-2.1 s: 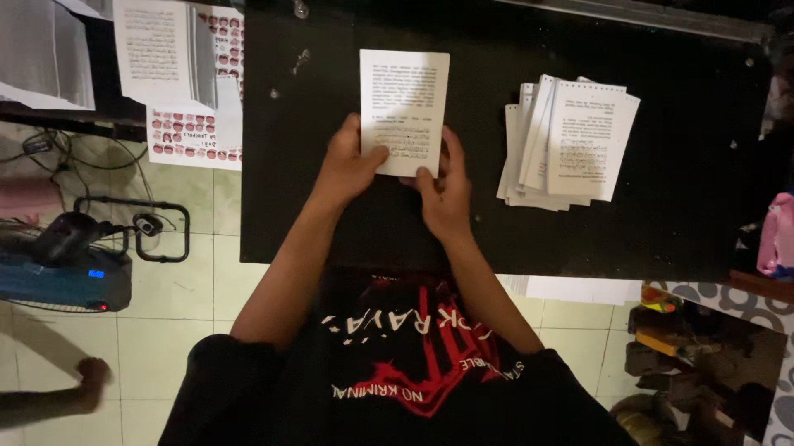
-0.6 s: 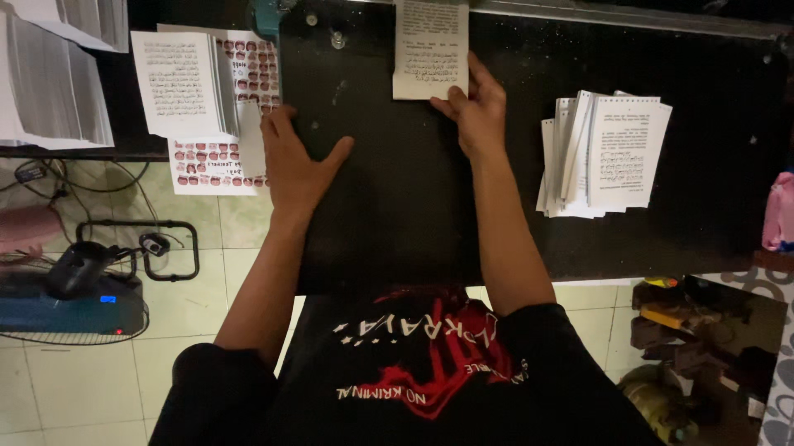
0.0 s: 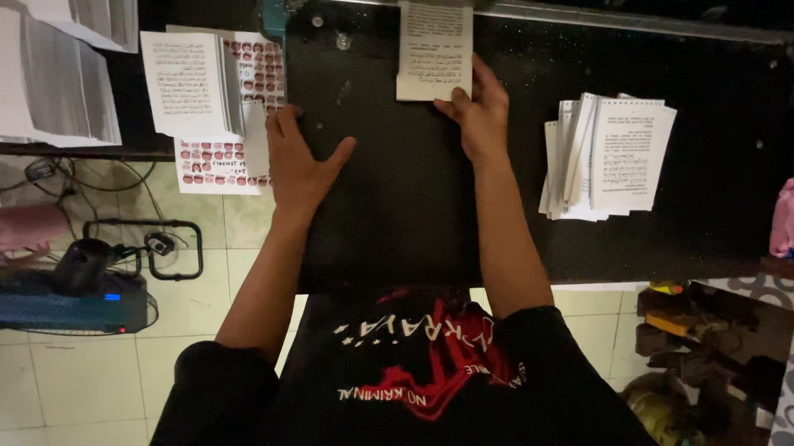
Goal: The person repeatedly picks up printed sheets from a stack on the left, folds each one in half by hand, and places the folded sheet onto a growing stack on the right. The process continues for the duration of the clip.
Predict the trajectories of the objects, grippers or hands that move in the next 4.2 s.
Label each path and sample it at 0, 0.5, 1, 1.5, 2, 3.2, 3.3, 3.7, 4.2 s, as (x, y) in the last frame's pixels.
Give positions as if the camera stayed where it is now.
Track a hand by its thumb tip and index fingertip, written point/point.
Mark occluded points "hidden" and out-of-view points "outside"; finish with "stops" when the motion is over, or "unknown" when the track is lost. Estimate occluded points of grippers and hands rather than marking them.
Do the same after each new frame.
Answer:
bundle of printed sheets: (435, 45) (437, 54) (748, 141) (628, 148) stops
bundle of printed sheets: (182, 83) (182, 83) (182, 83) (182, 83) (182, 83) (173, 71) (185, 69) (420, 122) (428, 127)
left hand: (350, 139)/(304, 114) (347, 135)/(301, 111) (351, 138)/(301, 109) (293, 124)/(264, 116) (153, 109)/(138, 93) (135, 93)/(125, 80) (160, 100)/(135, 86) (380, 130)/(382, 102) (391, 136)/(392, 124)
right hand: (454, 90)/(470, 54) (460, 104)/(478, 68) (702, 210)/(723, 202) (530, 179)/(546, 162) (191, 137)/(216, 93) (186, 106)/(216, 56) (188, 101)/(204, 28) (421, 139)/(426, 125) (433, 152)/(431, 133)

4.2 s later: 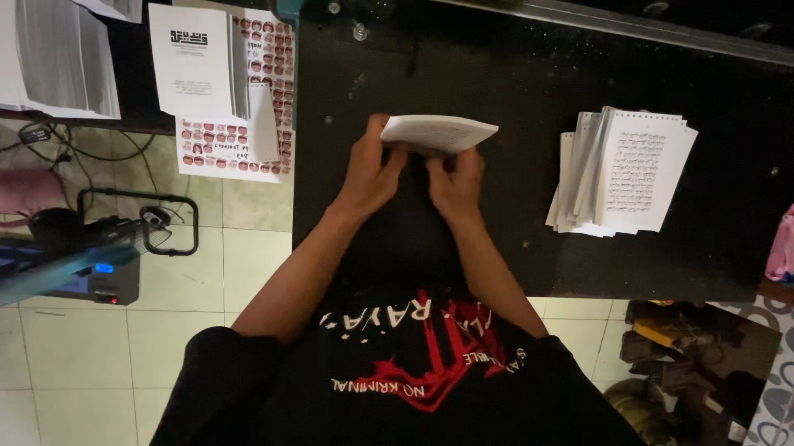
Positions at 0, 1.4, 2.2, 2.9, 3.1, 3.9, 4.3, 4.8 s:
bundle of printed sheets: (438, 133) (451, 58) (450, 47) (451, 41) (452, 45) (750, 175) (648, 168) (651, 168)
left hand: (400, 142)/(401, 129) (280, 106)/(253, 103) (294, 114)/(290, 122) (295, 113)/(292, 120) (295, 114)/(290, 120) (296, 113)/(288, 116) (297, 113)/(288, 116) (175, 86)/(161, 73)
right hand: (440, 158)/(440, 139) (471, 107)/(492, 79) (470, 91)/(492, 58) (475, 87)/(491, 51) (477, 91)/(495, 56) (744, 249)/(789, 255) (614, 211)/(611, 204) (275, 157)/(260, 136)

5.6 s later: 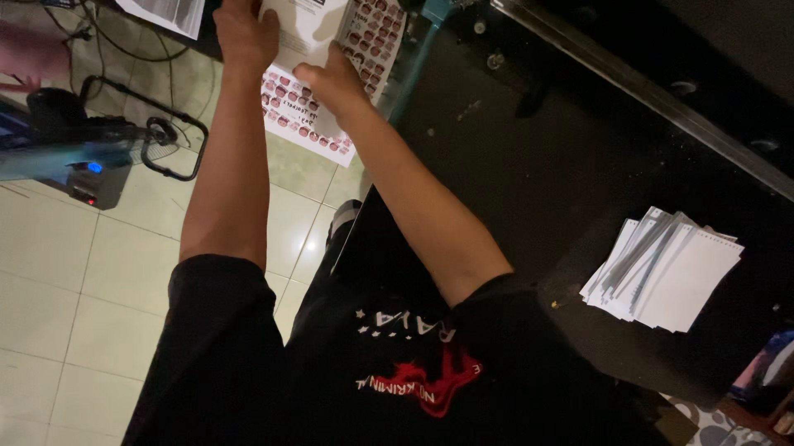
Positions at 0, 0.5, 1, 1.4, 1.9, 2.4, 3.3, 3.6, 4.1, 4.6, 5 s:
bundle of sheets with black title logo: (306, 22) (299, 19) (327, 35) (536, 191) (532, 216) (557, 183) (566, 104) (569, 98) (564, 96) (567, 97) (580, 147)
left hand: (267, 11)/(263, 12) (260, 13)/(262, 8) (287, 54)/(280, 32) (516, 200)/(529, 181) (509, 207)/(514, 206) (524, 201)/(533, 186) (413, 117)/(396, 114) (422, 113)/(412, 116) (419, 106)/(411, 106) (426, 114)/(414, 113) (421, 117)/(404, 113)
right hand: (301, 72)/(308, 54) (306, 65)/(328, 42) (340, 77)/(392, 24) (522, 209)/(529, 198) (535, 219)/(544, 218) (548, 234)/(594, 219) (583, 157)/(610, 130) (588, 148)/(619, 118) (584, 149)/(619, 121) (590, 154)/(621, 125) (598, 210)/(619, 193)

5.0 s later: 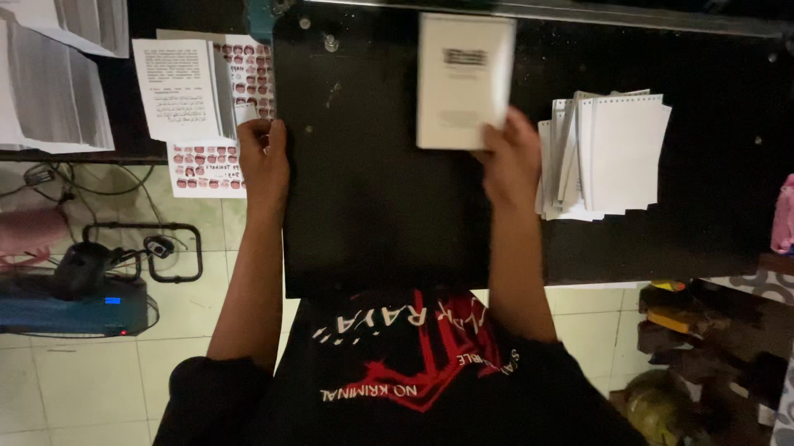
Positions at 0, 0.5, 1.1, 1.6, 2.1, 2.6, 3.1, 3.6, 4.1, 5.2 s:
bundle of sheets with black title logo: (463, 82) (627, 139) stops
bundle of printed sheets: (175, 89) (175, 89) (175, 89) (175, 89) (165, 85) (163, 82) (331, 85) (427, 143) (432, 114) (424, 42)
left hand: (276, 120)/(268, 124) (263, 118)/(261, 120) (141, 102)/(133, 92) (149, 102)/(143, 88) (142, 103)/(139, 95) (127, 107)/(117, 97) (301, 117)/(302, 81) (407, 147)/(402, 138) (412, 146)/(411, 131) (327, 110)/(281, 90)
right hand: (483, 126)/(497, 101) (558, 177)/(574, 154) (173, 119)/(188, 90) (169, 121)/(177, 107) (170, 122)/(191, 98) (188, 120)/(180, 85) (349, 134)/(384, 60) (429, 149)/(431, 138) (437, 155)/(472, 117) (443, 78)/(456, 39)

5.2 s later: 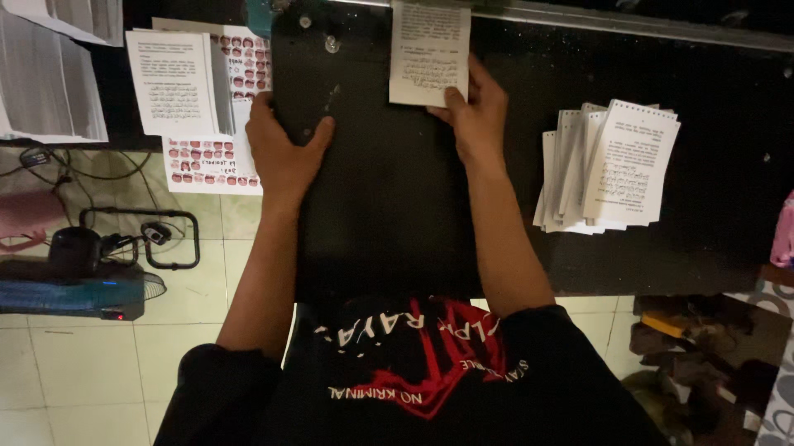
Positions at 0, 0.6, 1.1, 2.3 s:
bundle of printed sheets: (429, 52) (430, 52) (431, 48) (712, 171)
left hand: (327, 121)/(280, 99) (346, 125)/(266, 93) (348, 123)/(265, 94) (343, 115)/(283, 96)
right hand: (447, 90)/(463, 51) (449, 88)/(468, 51) (450, 87)/(468, 50) (699, 241)/(716, 213)

